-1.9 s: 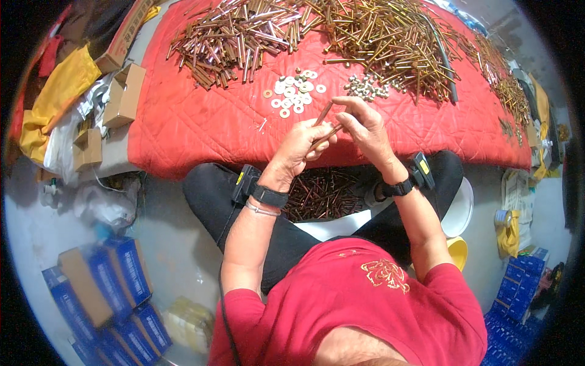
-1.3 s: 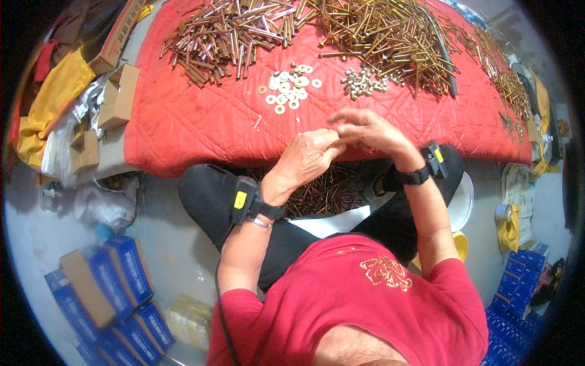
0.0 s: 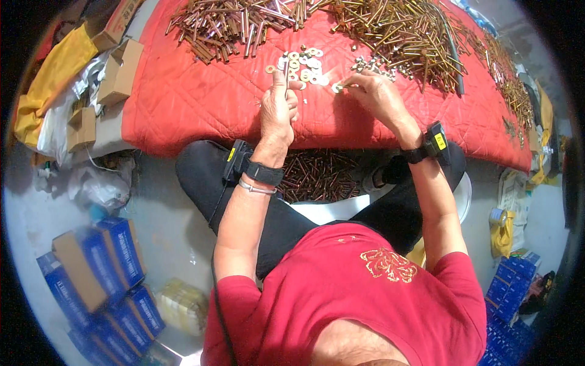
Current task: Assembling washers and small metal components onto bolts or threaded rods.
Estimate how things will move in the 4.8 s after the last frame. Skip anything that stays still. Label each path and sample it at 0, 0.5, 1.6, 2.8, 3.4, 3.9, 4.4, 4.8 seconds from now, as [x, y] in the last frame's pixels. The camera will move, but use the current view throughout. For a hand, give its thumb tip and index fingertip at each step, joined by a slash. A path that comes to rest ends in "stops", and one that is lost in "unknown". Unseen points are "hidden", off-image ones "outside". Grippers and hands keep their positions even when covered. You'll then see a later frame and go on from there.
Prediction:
copper-colored metal sleeve: [286, 73] [294, 82] [329, 103] [335, 95] [334, 100] [334, 100] [335, 103] [330, 106]
brass-colored bolt: [347, 86] [337, 89] [344, 110] [345, 89] [343, 95] [344, 95] [345, 98] [338, 102]
left hand: [287, 76]/[298, 86] [291, 76]/[298, 73] [329, 96]/[329, 100] [322, 97]/[326, 101] [328, 99]/[330, 107] [328, 98]/[329, 106] [327, 100]/[328, 107] [321, 101]/[322, 109]
right hand: [352, 87]/[352, 86] [340, 84]/[334, 82] [353, 83]/[343, 84] [346, 88]/[336, 68] [346, 86]/[338, 66] [345, 84]/[340, 70] [344, 88]/[342, 70] [339, 96]/[337, 72]

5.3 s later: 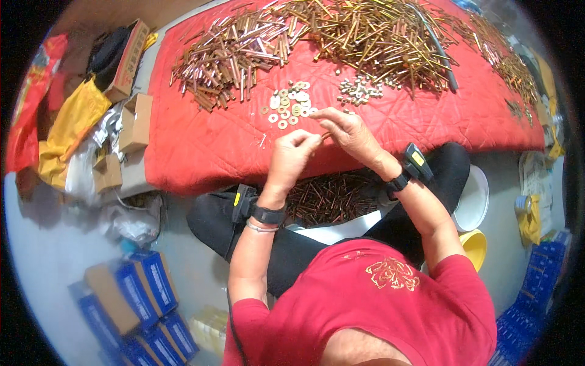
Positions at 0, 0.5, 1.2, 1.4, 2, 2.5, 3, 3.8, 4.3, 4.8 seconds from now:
handful of copper-colored sleeves: hidden hidden [202, 77] [202, 89] [233, 111] stops
copper-colored metal sleeve: hidden hidden hidden hidden hidden hidden [232, 109] [301, 114] [296, 124] [311, 109]
brass-colored bolt: hidden hidden hidden hidden [338, 111] [324, 110] [322, 109] [320, 123] [313, 126] [319, 119]
flat metal washer: hidden hidden [314, 113] [314, 113] [314, 113] [316, 112] [321, 112] [317, 123] [318, 127] [321, 121]
copper-colored metal sleeve: hidden hidden hidden hidden hidden hidden [244, 128] [296, 140] [294, 149] hidden
left hand: [318, 137]/[321, 142] [322, 144]/[320, 145] [232, 64]/[192, 70] [225, 80]/[199, 74] [242, 104]/[233, 93] [236, 97]/[229, 107] [225, 95]/[236, 96] [284, 109]/[292, 103] [283, 121]/[290, 116] [312, 109]/[309, 102]
right hand: [325, 125]/[316, 118] [325, 125]/[315, 118] [352, 55]/[340, 46] [353, 51]/[344, 43] [347, 110]/[348, 107] [327, 111]/[332, 111] [327, 107]/[324, 106] [323, 126]/[318, 117] [345, 105]/[343, 99] [369, 121]/[372, 116]

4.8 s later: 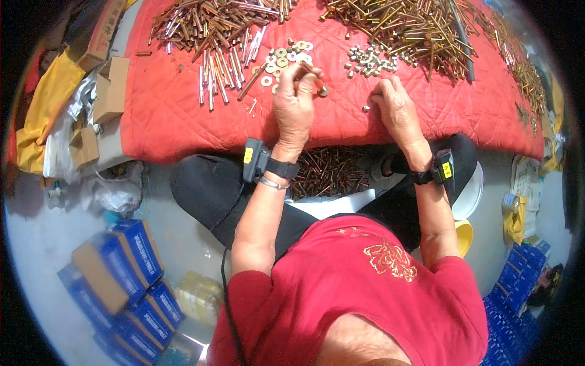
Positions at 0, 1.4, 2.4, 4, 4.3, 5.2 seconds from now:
copper-colored metal sleeve: [313, 75] [323, 84] [334, 90] [341, 123] stops
brass-colored bolt: [321, 87] [324, 97] [345, 80] [355, 115] [353, 116] [358, 115]
flat metal washer: [324, 91] [325, 104] hidden hidden hidden hidden
small silver cone nut: [373, 97] [324, 72] [351, 78] [361, 112] [358, 113] [363, 110]
copper-colored metal sleeve: hidden hidden [300, 93] [311, 115] stops
left hand: [313, 75]/[311, 67] [327, 85]/[319, 79] [320, 90]/[325, 97] [335, 120]/[332, 127] stops
right hand: [376, 95]/[381, 91] [333, 85]/[333, 75] [366, 84]/[364, 79] [360, 104]/[355, 87] [359, 106]/[356, 85] [358, 104]/[353, 92]

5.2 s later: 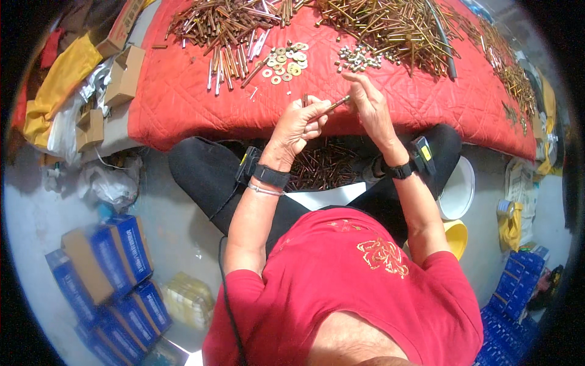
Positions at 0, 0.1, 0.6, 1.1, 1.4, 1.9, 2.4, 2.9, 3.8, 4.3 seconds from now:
copper-colored metal sleeve: [305, 101] [305, 102] [296, 93] [286, 86] [281, 82] [348, 110] [278, 75] [268, 83] [280, 83] [293, 86]
copper-colored metal sleeve: hidden hidden hidden hidden [259, 75] [255, 77] [250, 78] [249, 93] [256, 94] [262, 99]
brass-colored bolt: hidden hidden hidden hidden [357, 77] [384, 60] [359, 85] [321, 72] [317, 83] [314, 91]
left hand: [326, 102]/[324, 110] [323, 103]/[323, 109] [299, 82]/[296, 84] [256, 61]/[253, 63] [276, 68]/[280, 70] [353, 107]/[350, 114] [273, 63]/[271, 67] [263, 79]/[265, 83] [273, 80]/[277, 81] [278, 82]/[279, 86]
right hand: [345, 90]/[341, 82] [346, 89]/[343, 78] [391, 68]/[394, 60] [414, 62]/[418, 59] [368, 82]/[359, 71] [376, 58]/[383, 56] [364, 90]/[362, 83] [327, 75]/[324, 68] [322, 86]/[319, 83] [321, 94]/[318, 88]

